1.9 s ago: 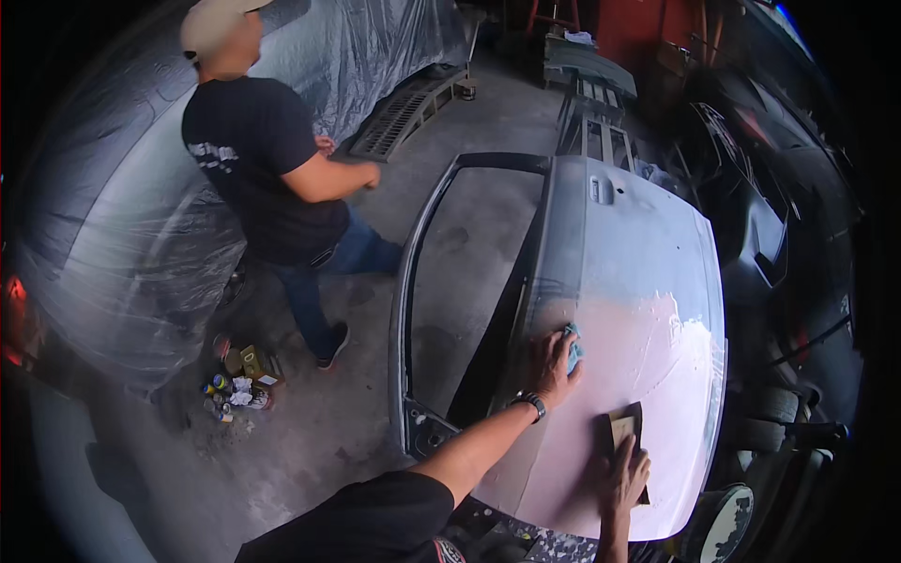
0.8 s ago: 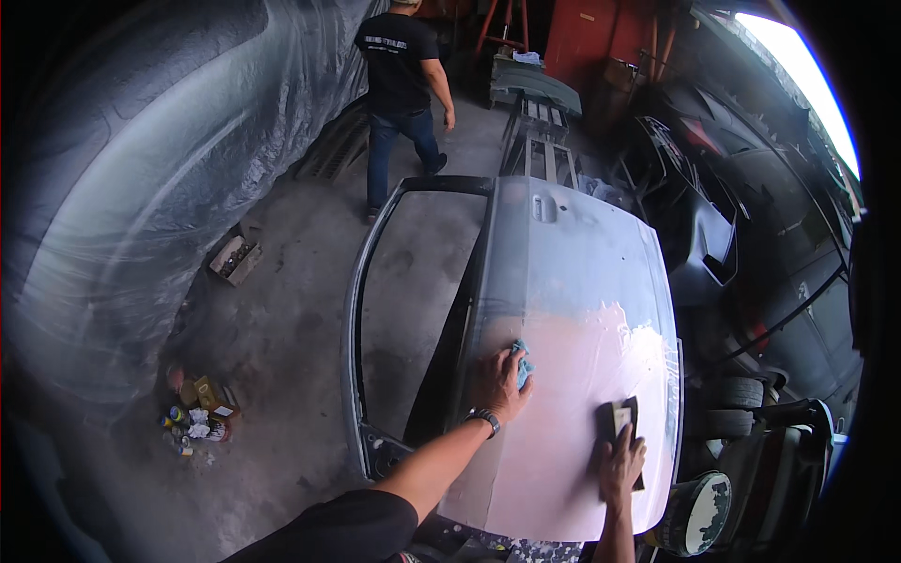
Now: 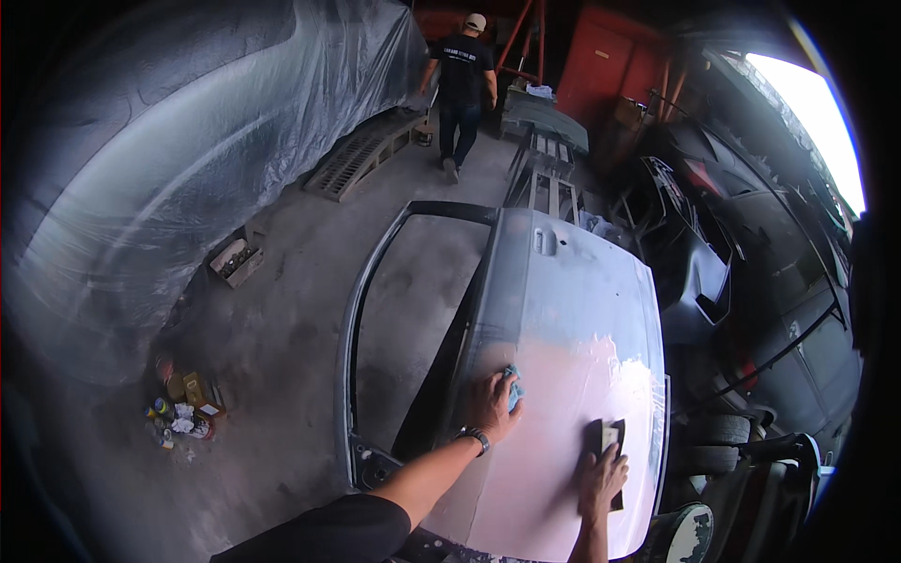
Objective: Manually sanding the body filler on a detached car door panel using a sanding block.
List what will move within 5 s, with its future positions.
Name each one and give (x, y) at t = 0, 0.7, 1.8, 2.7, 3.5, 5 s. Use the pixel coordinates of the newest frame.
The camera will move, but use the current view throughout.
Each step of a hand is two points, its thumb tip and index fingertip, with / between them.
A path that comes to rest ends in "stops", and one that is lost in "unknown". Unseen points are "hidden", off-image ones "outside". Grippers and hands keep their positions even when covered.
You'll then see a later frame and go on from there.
sanding block wrapped in dark sandpaper: (608, 463) (580, 480) (604, 463) (631, 446) (643, 434) (638, 428)
right hand: (591, 460)/(620, 446) (555, 487)/(589, 466) (586, 466)/(615, 448) (612, 449)/(636, 431) (628, 428)/(650, 418) (624, 420)/(647, 411)

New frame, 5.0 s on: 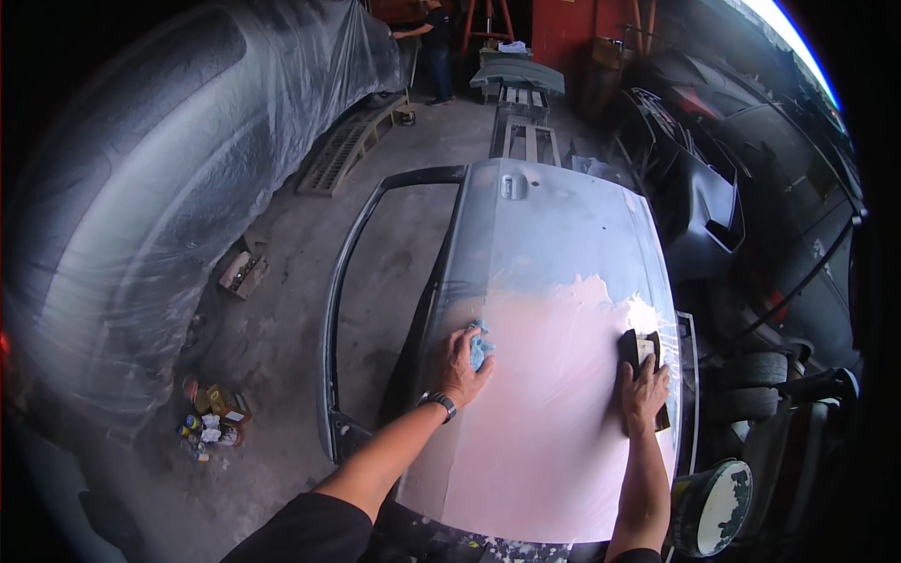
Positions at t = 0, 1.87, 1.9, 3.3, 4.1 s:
sanding block wrapped in dark sandpaper: (646, 379) (638, 377) (627, 379) (548, 434) (581, 340)
right hand: (628, 370)/(654, 358) (607, 374)/(634, 355) (602, 373)/(629, 354) (525, 438)/(535, 405) (555, 339)/(570, 313)

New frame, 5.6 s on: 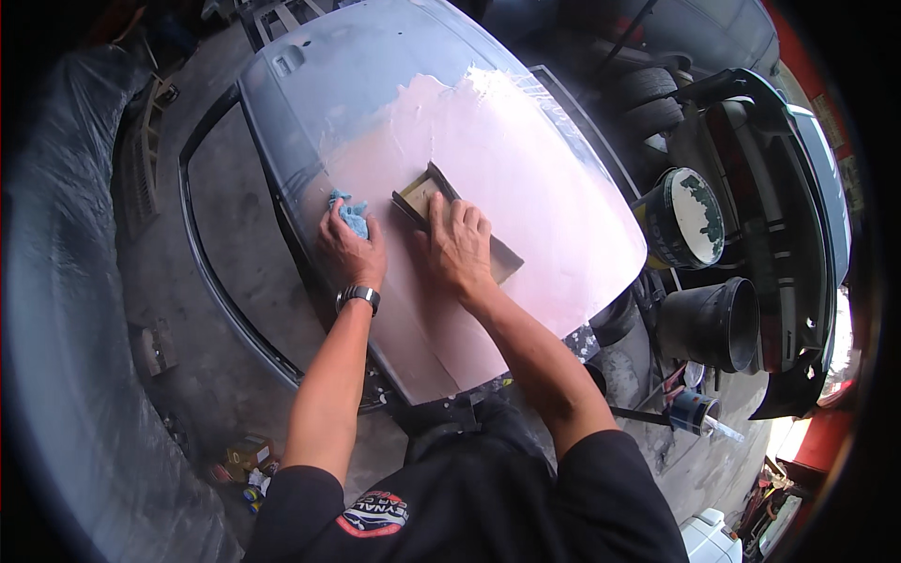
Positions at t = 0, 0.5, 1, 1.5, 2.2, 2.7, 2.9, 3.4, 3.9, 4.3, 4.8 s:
sanding block wrapped in dark sandpaper: (458, 228) (433, 231) (444, 238) (490, 188) (522, 228) (525, 217) (551, 158) (553, 212) (555, 218) (544, 157) (530, 130)
right hand: (420, 235)/(440, 197) (399, 239)/(415, 200) (414, 254)/(425, 212) (457, 193)/(477, 159) (502, 251)/(502, 203) (503, 242)/(506, 197) (526, 168)/(534, 137) (533, 237)/(534, 194) (535, 239)/(537, 197) (517, 164)/(525, 136) (502, 130)/(511, 108)

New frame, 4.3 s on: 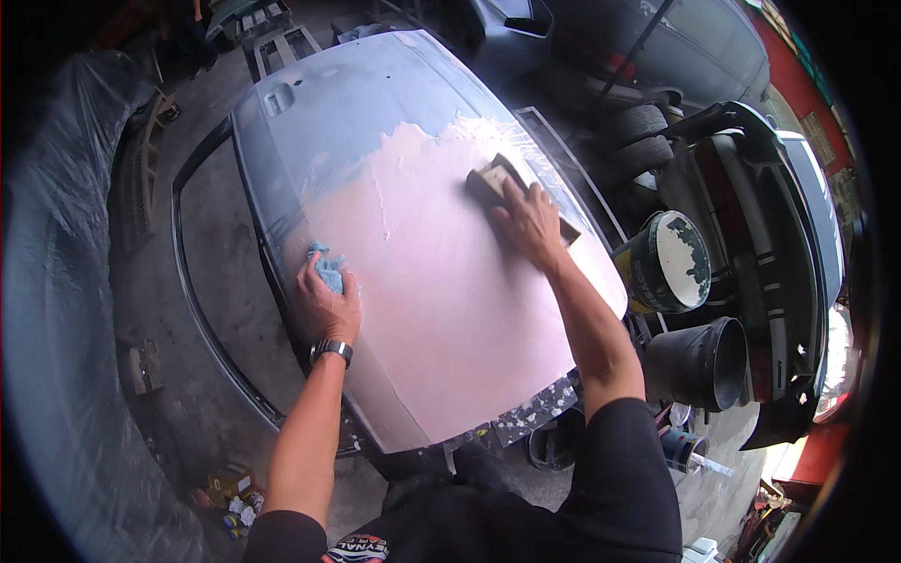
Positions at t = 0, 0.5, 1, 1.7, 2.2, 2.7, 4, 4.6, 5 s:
sanding block wrapped in dark sandpaper: (525, 205) (512, 177) (521, 174) (490, 205) (445, 186) (431, 193) (439, 226) (487, 223) (507, 176)
left hand: (345, 275)/(317, 256) (353, 275)/(325, 255) (356, 273)/(327, 254) (364, 277)/(335, 257) (363, 271)/(334, 250) (365, 269)/(335, 250) (349, 273)/(319, 255) (347, 276)/(320, 257) (354, 272)/(327, 253)
right hand: (497, 213)/(506, 183) (483, 177)/(494, 154) (492, 169)/(504, 146) (464, 213)/(471, 179) (412, 194)/(419, 160) (400, 206)/(401, 170) (414, 242)/(412, 204) (461, 238)/(474, 200) (474, 182)/(493, 155)

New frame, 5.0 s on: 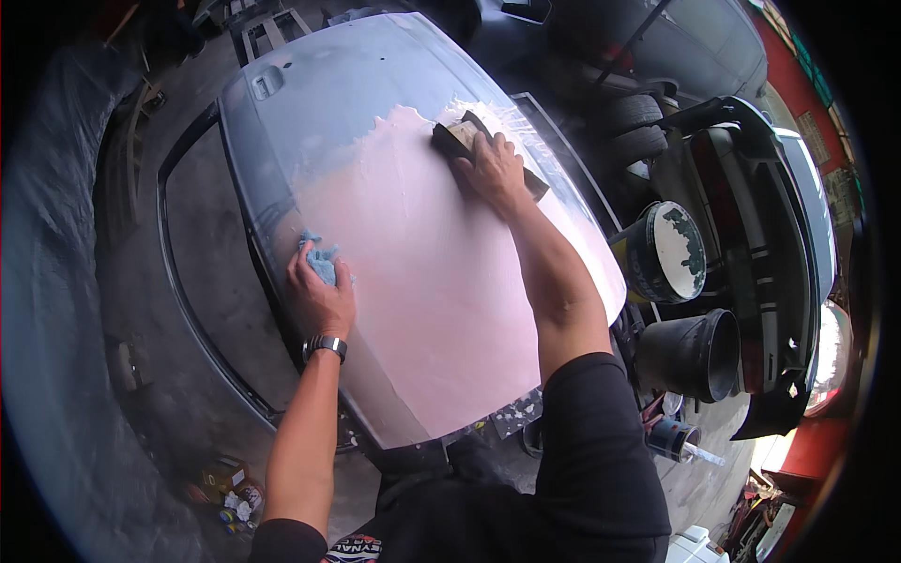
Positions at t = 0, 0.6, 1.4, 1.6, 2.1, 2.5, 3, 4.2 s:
sanding block wrapped in dark sandpaper: (491, 160) (499, 163) (513, 238) (528, 321) (566, 263) (574, 272) (573, 268) (570, 251)
crumpled blue rag: (320, 259) (316, 261) (304, 263) (303, 261) (308, 275) stops
left hand: (338, 263)/(308, 245) (334, 266)/(304, 246) (326, 254)/(282, 241) (327, 255)/(278, 245) (504, 323)/(471, 273) unknown
right hand: (458, 166)/(477, 139) (469, 170)/(487, 146) (487, 256)/(500, 213) (502, 346)/(516, 302) (541, 268)/(563, 237) (548, 282)/(571, 248) (550, 274)/(573, 240) (552, 260)/(570, 229)

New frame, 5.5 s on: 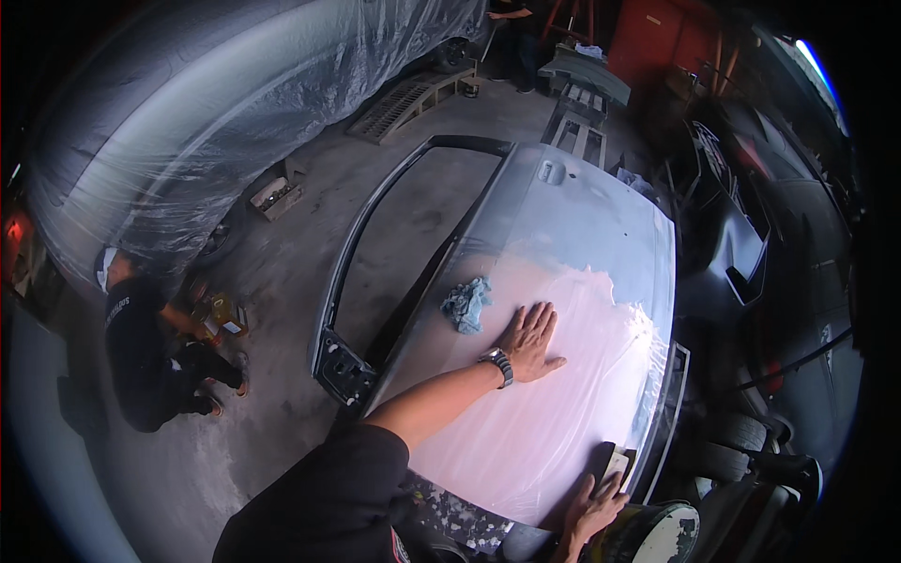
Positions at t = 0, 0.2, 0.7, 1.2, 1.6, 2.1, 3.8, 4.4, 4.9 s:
left hand: (561, 365)/(552, 315) (576, 332)/(561, 286) (573, 321)/(560, 276) (532, 410)/(527, 358) (503, 464)/(505, 414) (584, 360)/(578, 314) (613, 381)/(616, 338) (537, 498)/(569, 460) (624, 357)/(621, 317)

